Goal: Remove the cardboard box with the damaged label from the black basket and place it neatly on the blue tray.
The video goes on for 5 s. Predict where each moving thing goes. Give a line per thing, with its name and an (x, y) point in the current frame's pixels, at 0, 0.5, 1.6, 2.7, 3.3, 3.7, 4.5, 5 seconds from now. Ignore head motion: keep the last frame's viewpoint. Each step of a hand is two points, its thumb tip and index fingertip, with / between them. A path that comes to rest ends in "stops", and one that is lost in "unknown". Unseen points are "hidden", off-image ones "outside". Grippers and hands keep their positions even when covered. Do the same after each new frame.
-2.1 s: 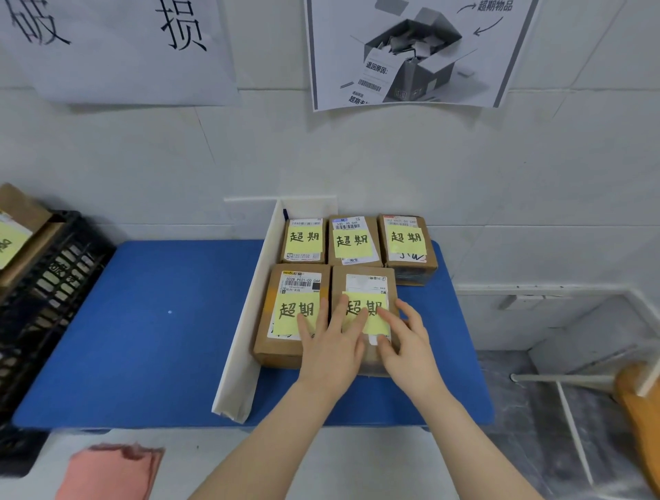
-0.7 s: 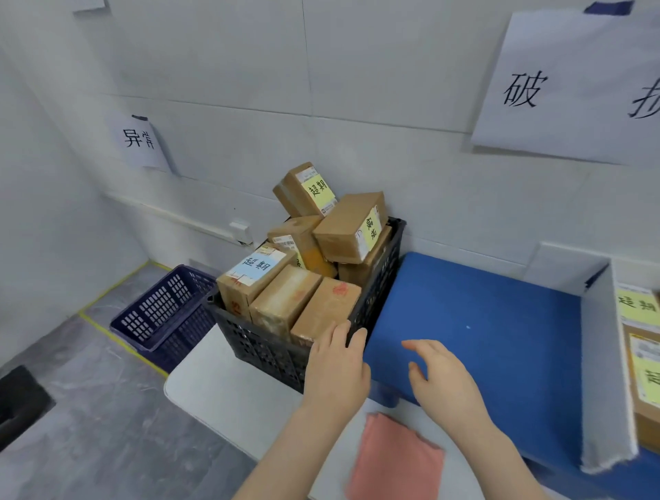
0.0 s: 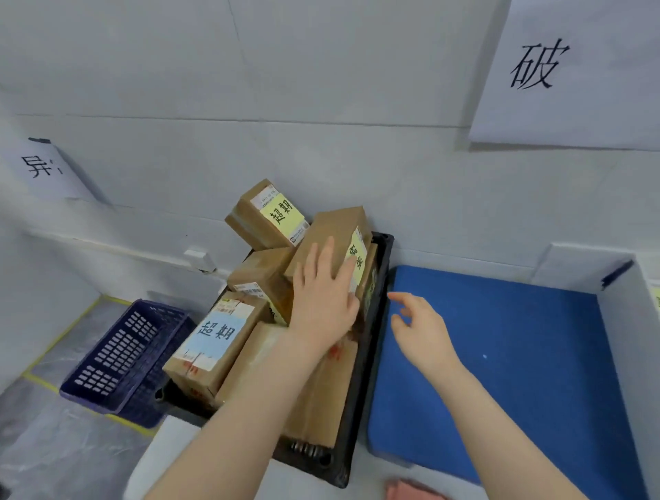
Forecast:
narrow cardboard box with yellow damaged label: (332, 245) (335, 253) (349, 286) (514, 399) (552, 345) (563, 333) (570, 331) (576, 325)
left hand: (349, 290)/(351, 255) (355, 258)/(361, 229) (334, 279)/(333, 241) (537, 425)/(538, 371) (578, 347)/(576, 307) (586, 324)/(586, 290) unknown
right hand: (399, 315)/(386, 292) (357, 263)/(360, 246) (357, 280)/(349, 252) (572, 437)/(560, 390) (611, 349)/(593, 312) (619, 322)/(601, 290) (623, 310)/(608, 286) (626, 306)/(599, 277)

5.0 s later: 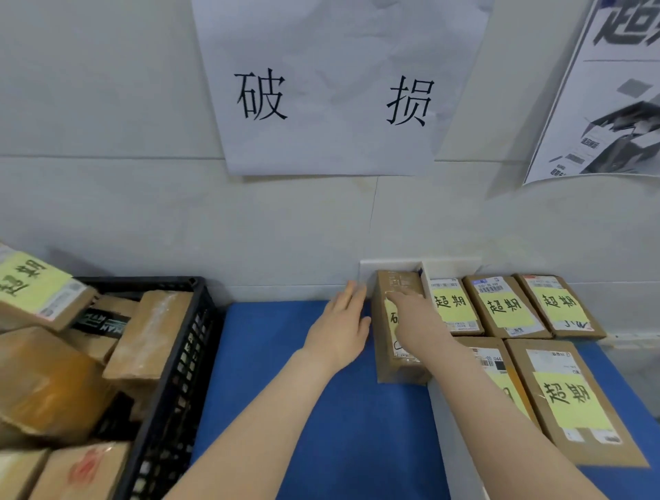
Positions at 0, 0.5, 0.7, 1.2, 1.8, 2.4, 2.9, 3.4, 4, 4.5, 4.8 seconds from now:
small cardboard box with yellow expired label: (37, 292) (37, 292) (37, 292) (37, 292) (38, 286) (23, 254) (44, 430) (37, 430) outside outside outside
left hand: (368, 314)/(362, 280) (181, 374)/(173, 326) (91, 423)/(91, 372) outside (5, 311)/outside outside outside outside outside unknown
right hand: (405, 320)/(387, 294) (247, 358)/(218, 325) (161, 401)/(132, 373) (42, 412)/(29, 382) (43, 283)/(31, 266) (2, 282)/outside (7, 471)/outside outside outside outside outside

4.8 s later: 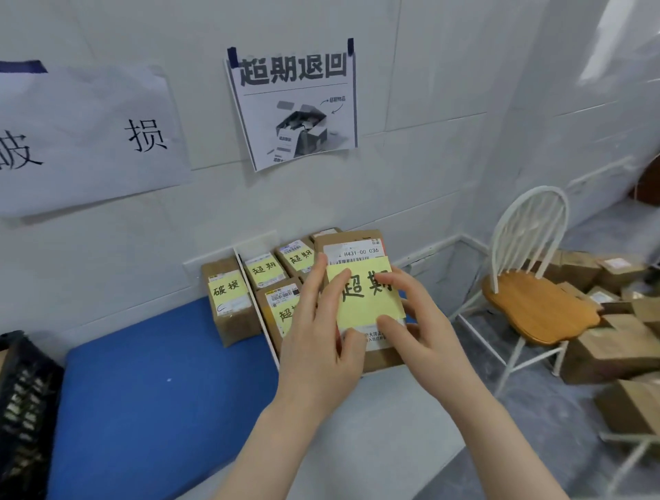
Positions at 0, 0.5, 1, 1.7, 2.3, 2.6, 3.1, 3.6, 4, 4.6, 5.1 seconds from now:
small cardboard box with yellow expired label: (360, 297) (432, 270) (388, 277) (371, 271) stops
left hand: (349, 329)/(350, 269) (431, 288)/(417, 256) (392, 292)/(381, 273) (364, 281)/(359, 263) (248, 290)/(230, 271) (43, 496)/(32, 473) outside outside outside outside outside
right hand: (380, 318)/(377, 277) (443, 288)/(434, 260) (397, 282)/(387, 266) (378, 273)/(368, 257) (302, 273)/(284, 264) (125, 399)/(94, 396) outside outside outside outside outside

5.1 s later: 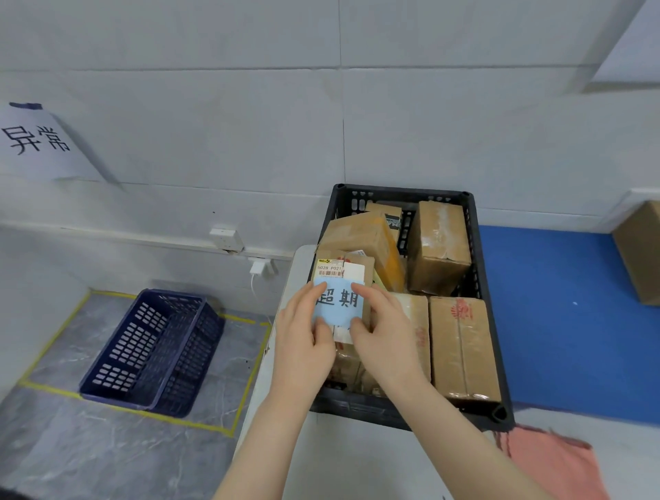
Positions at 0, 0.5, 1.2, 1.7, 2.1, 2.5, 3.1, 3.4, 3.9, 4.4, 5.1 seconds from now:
cardboard box with blue expired label: (339, 307) (432, 289) (533, 243) outside outside outside outside outside outside outside outside
left hand: (317, 320)/(325, 282) (420, 303)/(427, 266) (538, 263)/(548, 187) outside unknown
right hand: (355, 316)/(351, 283) (459, 299)/(455, 266) (602, 260)/(619, 206) outside unknown

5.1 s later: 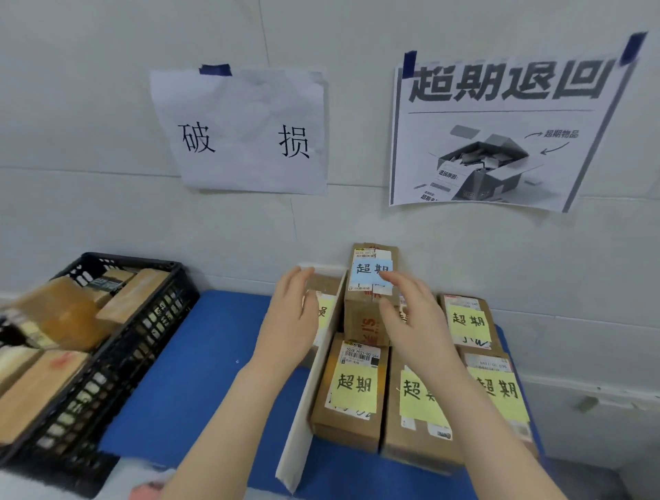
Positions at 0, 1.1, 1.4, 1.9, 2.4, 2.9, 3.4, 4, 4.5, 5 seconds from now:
orange-taped cardboard box with yellow damaged label: (57, 314) (57, 314) (57, 314) (57, 314) (61, 314) (58, 299) (54, 325) (90, 318) (210, 374) (229, 386)
left hand: (309, 289)/(316, 264) outside outside outside outside outside outside (17, 319)/(32, 270) (163, 373)/(179, 333) (196, 394)/(210, 361)
right hand: (383, 297)/(377, 269) outside outside outside/(1, 351) (14, 324)/(18, 292) (25, 284)/(29, 256) (16, 299)/(44, 271) (34, 322)/(49, 281) (180, 376)/(201, 342) (211, 399)/(218, 370)

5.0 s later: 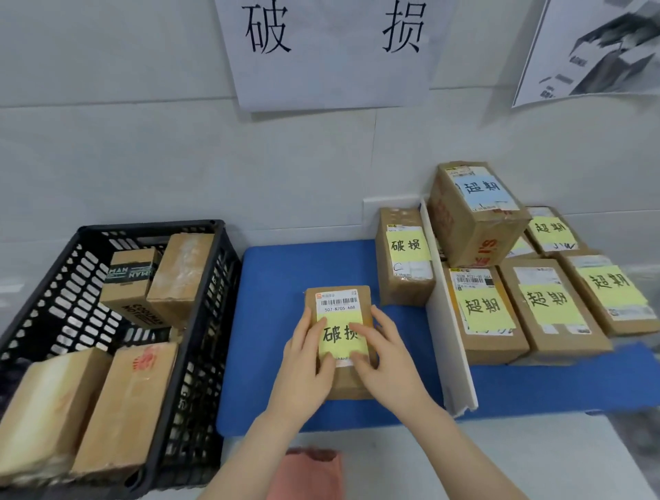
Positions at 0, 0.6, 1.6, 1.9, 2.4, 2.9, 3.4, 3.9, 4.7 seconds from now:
orange-taped cardboard box with yellow damaged label: (341, 338) (345, 276) (357, 252) (352, 254) stops
red-edged cardboard box with yellow expired label: (49, 412) (49, 412) (49, 412) (49, 412) (65, 395) (45, 402) (61, 336) (95, 333) (179, 298)
left hand: (328, 353)/(326, 316) (329, 273)/(331, 252) (349, 253)/(342, 228) (255, 285)/(254, 251) (43, 405)/(31, 376) (19, 375)/(39, 349) (34, 357)/(66, 312) (74, 351)/(69, 308) (165, 319)/(175, 266)
right hand: (351, 353)/(346, 323) (351, 280)/(347, 253) (363, 251)/(359, 229) (358, 239)/(354, 213) (141, 370)/(120, 352) (38, 396)/(37, 375) (117, 345)/(118, 324) (119, 332)/(106, 297) (191, 327)/(192, 281)

